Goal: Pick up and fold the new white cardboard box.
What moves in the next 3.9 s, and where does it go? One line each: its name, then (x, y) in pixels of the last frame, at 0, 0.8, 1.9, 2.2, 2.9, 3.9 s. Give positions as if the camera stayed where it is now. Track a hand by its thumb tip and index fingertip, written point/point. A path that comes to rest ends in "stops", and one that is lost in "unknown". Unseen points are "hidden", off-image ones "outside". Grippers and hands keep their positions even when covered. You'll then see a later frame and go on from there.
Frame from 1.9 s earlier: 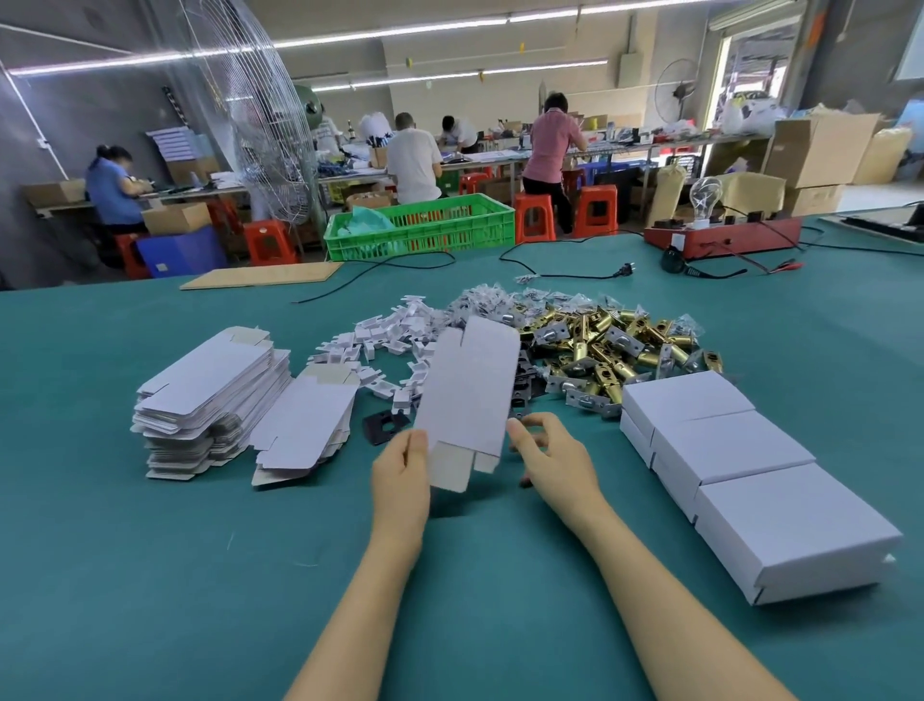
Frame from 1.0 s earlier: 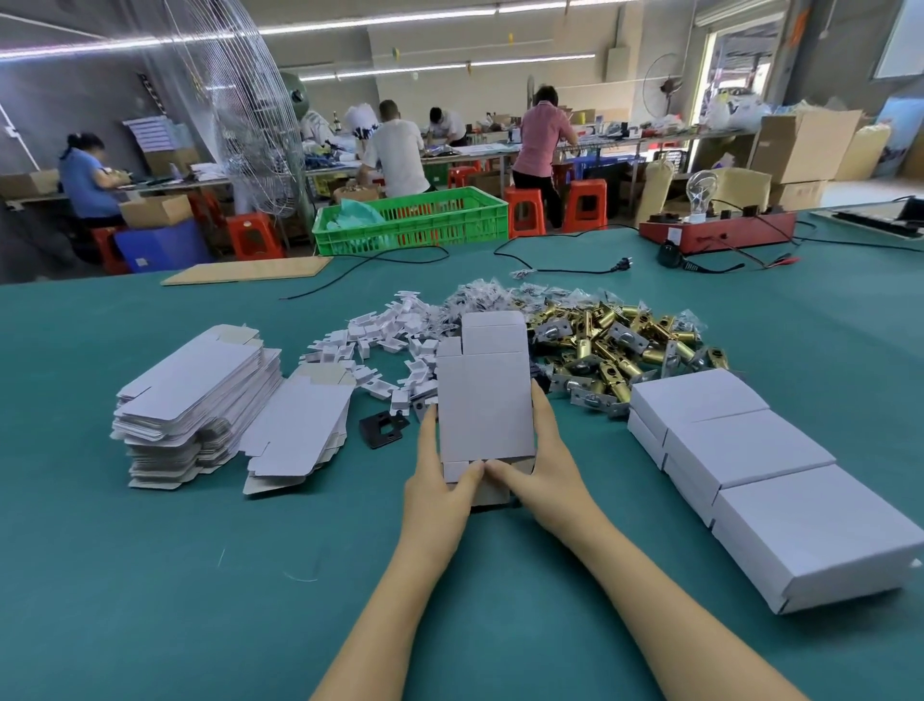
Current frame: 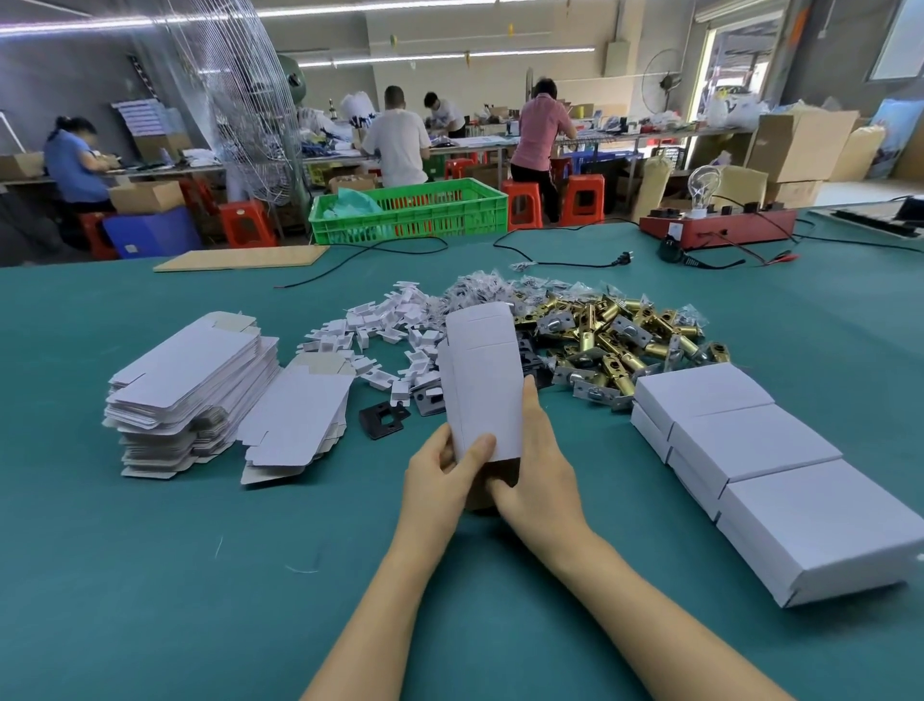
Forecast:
white cardboard box: (484, 396) (504, 417) (467, 398) (508, 390) (499, 414) (523, 427)
left hand: (486, 439)/(486, 426) (497, 452)/(502, 436) (462, 425)/(439, 405) (493, 467)/(505, 418) (465, 431)/(448, 373) (495, 433)/(502, 391)
right hand: (488, 462)/(524, 376) (522, 410)/(509, 406) (492, 408)/(509, 386) (515, 404)/(517, 392) (508, 403)/(509, 372) (576, 368)/(507, 376)

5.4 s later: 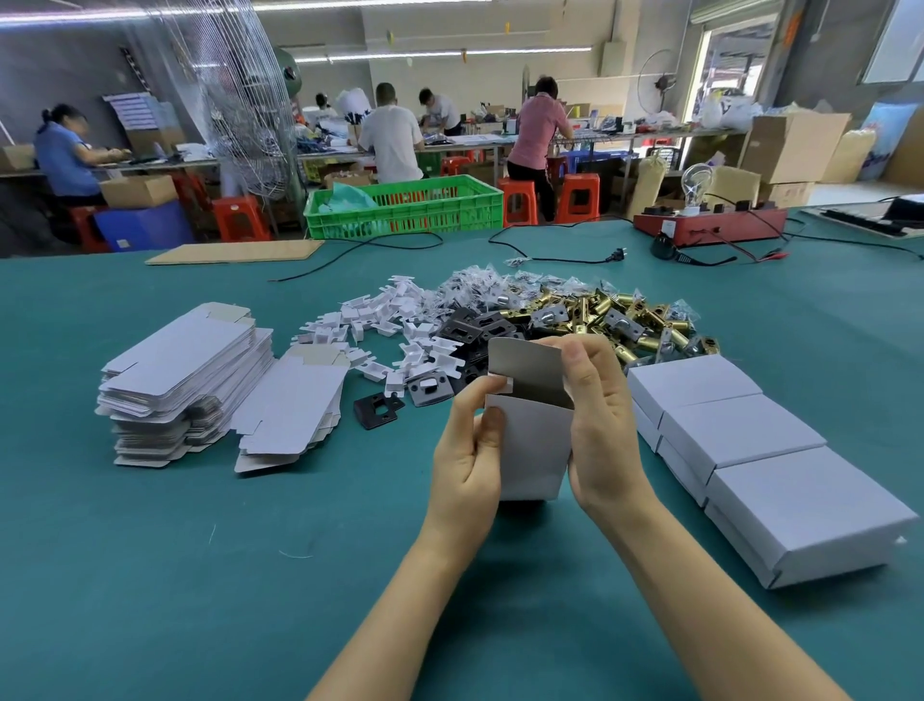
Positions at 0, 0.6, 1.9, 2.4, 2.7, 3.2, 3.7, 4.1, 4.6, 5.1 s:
white cardboard box: (530, 426) (520, 438) (503, 459) (507, 461) (508, 464) (509, 468) (509, 475) (510, 469) (505, 413) (492, 412)
left hand: (490, 411)/(511, 377) (490, 397)/(491, 368) (469, 372)/(483, 368) (469, 376)/(481, 368) (469, 382)/(483, 372) (472, 392)/(486, 384) (474, 382)/(481, 397) (489, 392)/(481, 388) (503, 401)/(484, 364) (501, 458)/(517, 425)
right hand: (563, 342)/(539, 354) (537, 373)/(515, 373) (523, 376)/(509, 364) (524, 377)/(513, 365) (523, 381)/(513, 368) (529, 385)/(520, 378) (524, 379)/(517, 392) (527, 384)/(513, 384) (532, 381)/(516, 359) (526, 408)/(532, 413)

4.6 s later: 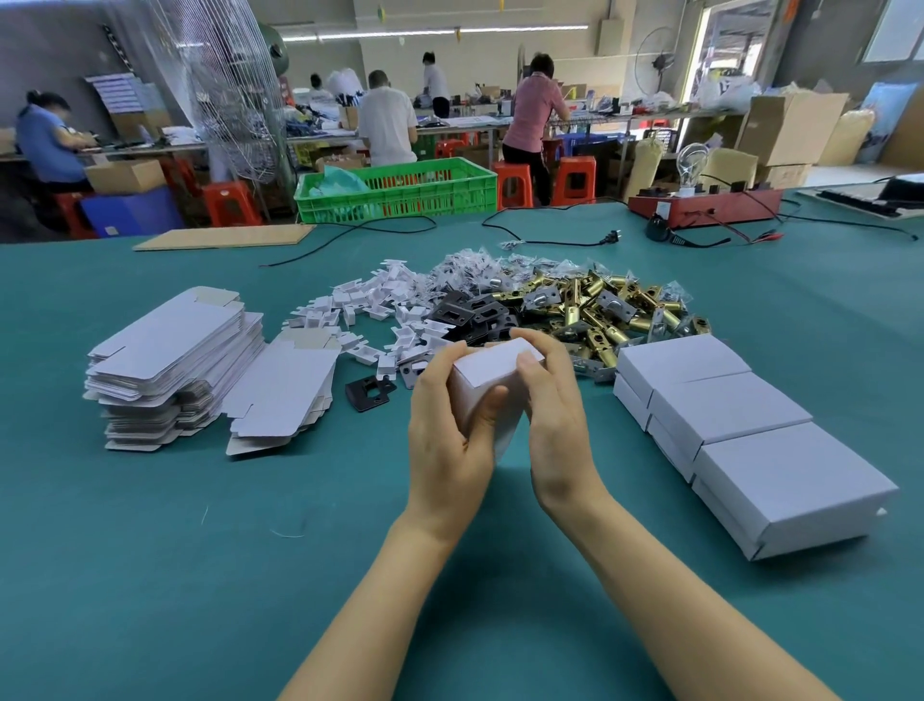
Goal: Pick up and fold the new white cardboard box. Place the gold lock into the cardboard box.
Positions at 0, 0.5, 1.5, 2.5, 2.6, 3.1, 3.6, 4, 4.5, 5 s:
white cardboard box: (494, 390) (483, 391) (467, 399) (470, 393) (470, 393) (468, 390) (469, 391) (470, 392) (479, 393) (478, 396)
gold lock latch: hidden hidden hidden (589, 363) (582, 364) (552, 399) (556, 416) (571, 376) (591, 336) (507, 305)
left hand: (492, 378)/(472, 341) (493, 436)/(508, 403) (478, 406)/(462, 384) (481, 420)/(467, 386) (481, 420)/(467, 387) (480, 415)/(466, 384) (480, 415)/(466, 386) (482, 419)/(470, 387) (490, 423)/(479, 393) (491, 419)/(477, 403)
right hand: (521, 358)/(506, 337) (517, 388)/(524, 392) (482, 403)/(480, 383) (570, 378)/(584, 356) (565, 379)/(574, 361) (537, 381)/(544, 399) (543, 421)/(571, 393) (568, 353)/(560, 346) (600, 313)/(579, 310) (495, 285)/(529, 248)

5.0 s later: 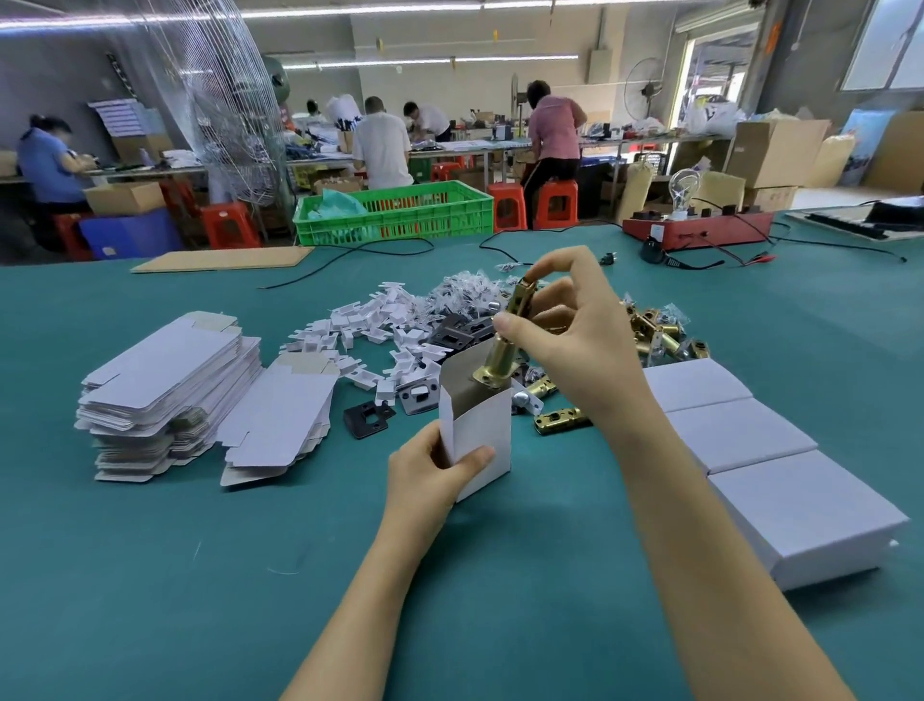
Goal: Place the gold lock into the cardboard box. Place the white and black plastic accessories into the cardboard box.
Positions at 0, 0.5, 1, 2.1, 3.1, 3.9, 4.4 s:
white cardboard box: (478, 425) (479, 426) (479, 429) (478, 426) (402, 419) (451, 421) (450, 419)
gold lock latch: (507, 335) (491, 355) (488, 374) hidden hidden hidden hidden
left hand: (491, 448)/(476, 432) (490, 450)/(479, 434) (491, 444)/(478, 443) (486, 449)/(476, 438) (406, 437)/(394, 411) (454, 451)/(458, 419) (453, 452)/(456, 423)
right hand: (495, 316)/(528, 279) (480, 323)/(520, 306) (473, 357)/(499, 342) (486, 343)/(489, 351) (571, 366)/(524, 403) (525, 369)/(517, 382) (474, 369)/(463, 373)

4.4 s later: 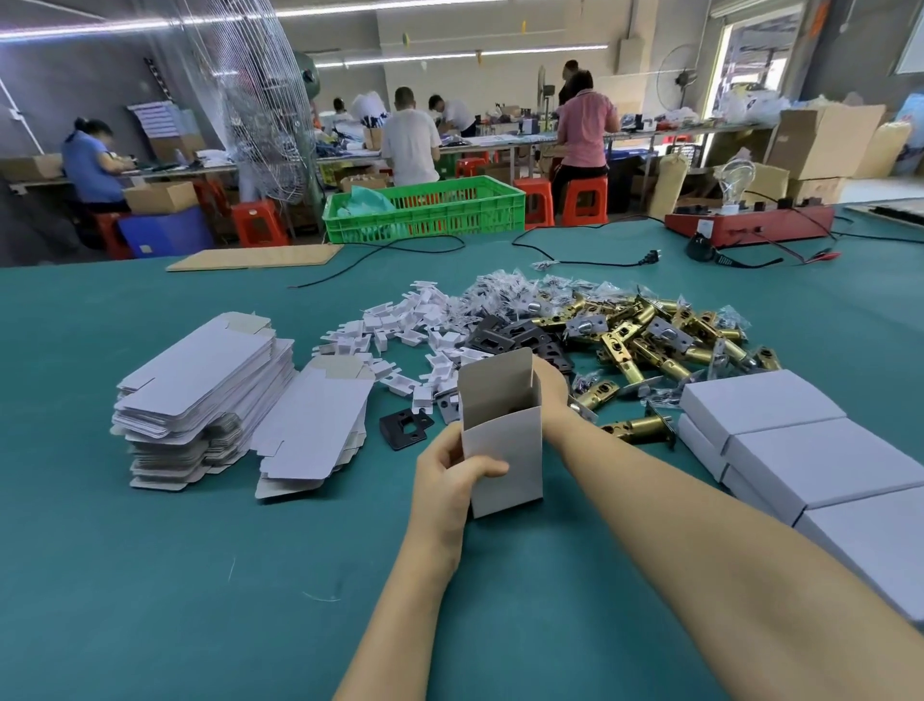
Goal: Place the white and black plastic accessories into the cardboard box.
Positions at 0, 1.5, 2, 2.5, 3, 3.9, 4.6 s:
white cardboard box: (502, 437) (521, 452) (522, 450) (477, 429) (463, 427) (472, 428) (476, 429)
black strike plate: hidden hidden hidden (540, 408) (540, 408) (547, 403) (590, 343)
left hand: (508, 474)/(508, 440) (533, 480)/(534, 430) (533, 481)/(536, 432) (493, 457)/(488, 424) (474, 453)/(466, 423) (487, 459)/(482, 426) (488, 461)/(489, 423)
right hand: (518, 376)/(508, 381) (528, 382)/(514, 380) (528, 379)/(513, 369) (624, 343)/(619, 348) (545, 408)/(530, 377) (527, 418)/(524, 395) (587, 355)/(585, 358)

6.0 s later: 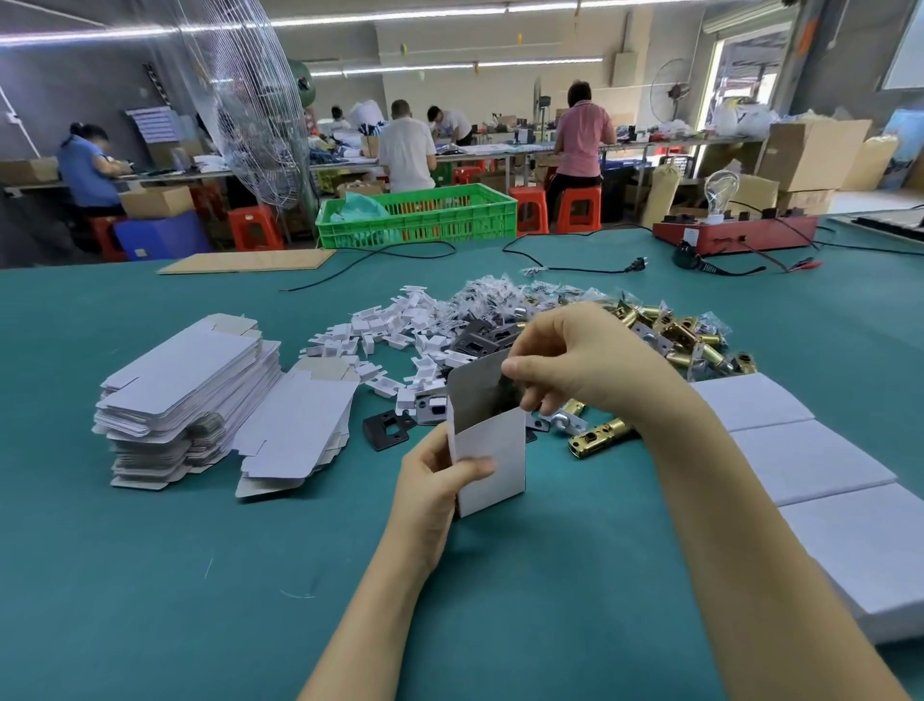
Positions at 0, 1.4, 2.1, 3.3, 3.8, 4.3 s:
white cardboard box: (487, 439) (486, 436) (426, 421) (451, 421) (475, 431) (489, 440)
small clear bag of screws: hidden hidden hidden (492, 314) (575, 331) (497, 384)
left hand: (499, 471)/(500, 424) (509, 462)/(497, 424) (449, 429)/(437, 417) (474, 437)/(460, 419) (499, 449)/(483, 426) (516, 460)/(503, 426)
right hand: (505, 369)/(510, 374) (537, 323)/(533, 341) (520, 319)/(514, 320) (481, 318)/(487, 302) (584, 335)/(595, 317) (514, 356)/(503, 359)

